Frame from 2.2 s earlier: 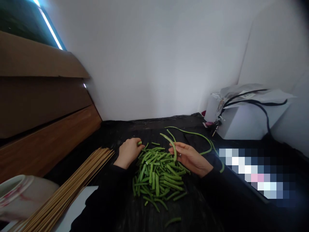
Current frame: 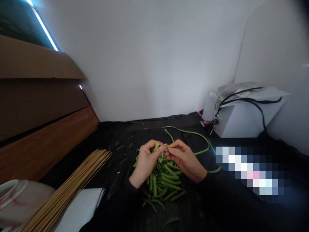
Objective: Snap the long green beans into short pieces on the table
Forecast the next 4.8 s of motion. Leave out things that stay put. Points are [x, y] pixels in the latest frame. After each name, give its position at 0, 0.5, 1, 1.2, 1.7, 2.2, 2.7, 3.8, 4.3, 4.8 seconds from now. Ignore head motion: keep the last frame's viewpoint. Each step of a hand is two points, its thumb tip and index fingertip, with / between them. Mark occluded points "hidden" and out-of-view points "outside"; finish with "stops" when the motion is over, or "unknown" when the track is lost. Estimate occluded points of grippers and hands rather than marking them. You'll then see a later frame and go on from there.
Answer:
partly snapped green bean: [166, 148] [163, 149] [167, 147] [165, 149] [169, 153] [178, 142] [173, 145] [163, 152] [162, 153] [168, 151]
short green bean piece: [156, 148] [156, 149] [148, 143] [151, 147] [158, 157] [147, 148] [128, 146] [153, 153] [155, 157] [153, 152]
left hand: [167, 146]/[165, 149] [158, 140]/[156, 143] [159, 140]/[158, 139] [164, 145]/[163, 147] [162, 150]/[164, 151] [153, 140]/[154, 143] [133, 149]/[133, 149] [160, 152]/[163, 155] [158, 155]/[160, 160] [165, 150]/[167, 153]
right hand: [170, 149]/[172, 149] [164, 154]/[164, 154] [167, 151]/[165, 152] [165, 153]/[164, 155] [169, 150]/[168, 153] [177, 140]/[177, 142] [174, 143]/[173, 143] [167, 153]/[163, 152] [165, 155]/[160, 156] [168, 149]/[166, 148]

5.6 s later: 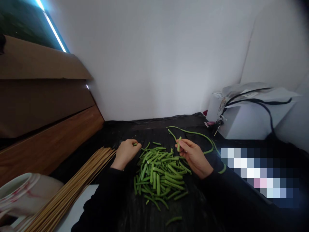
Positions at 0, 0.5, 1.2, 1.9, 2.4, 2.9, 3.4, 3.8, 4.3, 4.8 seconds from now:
partly snapped green bean: [179, 145] [177, 146] [168, 155] hidden hidden hidden hidden hidden hidden hidden
left hand: [139, 144]/[139, 147] [140, 140]/[141, 139] [168, 155]/[172, 139] [156, 144]/[159, 157] [156, 145]/[159, 158] [157, 146]/[159, 158] [158, 146]/[159, 160] [157, 146]/[159, 156] [157, 147]/[160, 155] [157, 147]/[157, 158]
right hand: [179, 141]/[176, 142] [177, 143]/[174, 143] [165, 164]/[163, 162] [171, 144]/[169, 147] [166, 150]/[166, 151] [174, 132]/[170, 132] [169, 131]/[168, 134] [165, 142]/[163, 143] [165, 151]/[162, 154] [156, 140]/[157, 141]

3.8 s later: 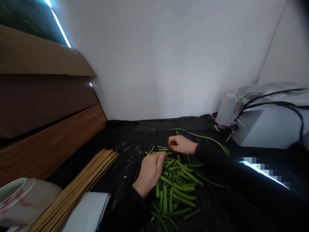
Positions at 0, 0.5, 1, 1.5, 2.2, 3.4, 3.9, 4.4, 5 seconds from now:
left hand: [164, 152]/[166, 163] [165, 154]/[167, 163] [165, 154]/[164, 166] [168, 160]/[167, 170] [169, 163]/[168, 171] [169, 163]/[166, 173] [171, 170]/[170, 177] [176, 177]/[172, 183] [179, 181]/[174, 188]
right hand: [172, 146]/[169, 147] [172, 156]/[168, 160] [162, 144]/[163, 145] [145, 143]/[145, 140] [136, 148]/[136, 147] [146, 147]/[143, 147] [127, 162]/[127, 158] [124, 177]/[125, 173] [131, 164]/[129, 162]

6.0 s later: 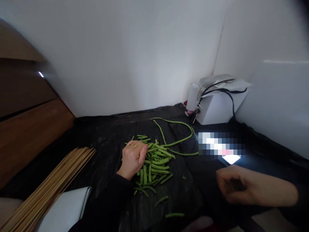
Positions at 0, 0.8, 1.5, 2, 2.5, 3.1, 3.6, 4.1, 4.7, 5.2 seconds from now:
long curved green bean: [186, 125] [186, 125] [175, 127] [173, 133] [175, 127] [179, 132] [165, 127] [159, 128] stops
left hand: [145, 146]/[147, 153] [144, 146]/[145, 153] [143, 142]/[144, 135] [141, 142]/[145, 139] [146, 144]/[149, 139] [140, 146]/[144, 149] [155, 152]/[160, 153] [159, 154]/[162, 157] [149, 144]/[152, 142] [128, 198]/[131, 194]

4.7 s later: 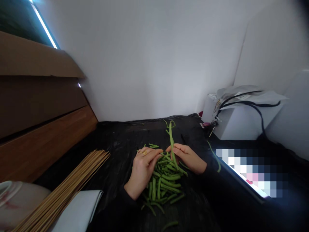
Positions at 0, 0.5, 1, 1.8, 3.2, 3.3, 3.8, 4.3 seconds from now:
long curved green bean: [171, 139] [173, 140] [173, 143] [179, 144] [174, 151] [172, 150] [170, 151] [170, 152]
left hand: [161, 156]/[164, 153] [136, 211]/[139, 208] unknown
right hand: [171, 149]/[168, 153] [171, 149]/[167, 152] [169, 152]/[167, 153] [175, 145]/[174, 146] [169, 152]/[169, 155] [171, 150]/[170, 151] stops

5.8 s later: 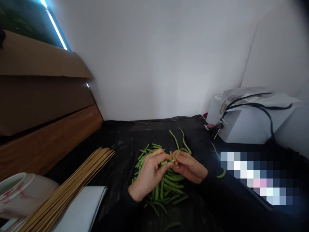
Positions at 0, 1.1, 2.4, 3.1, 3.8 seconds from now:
thin green bean tail section: [184, 142] [184, 142] [182, 151] [182, 146] [179, 142]
left hand: [173, 163]/[174, 164] [169, 154]/[166, 158] [165, 163]/[168, 163] [167, 159]/[168, 159] [169, 162]/[169, 161]
right hand: [175, 156]/[174, 159] [175, 152]/[173, 156] [177, 175]/[177, 176] [169, 162]/[177, 168] [172, 162]/[172, 162]

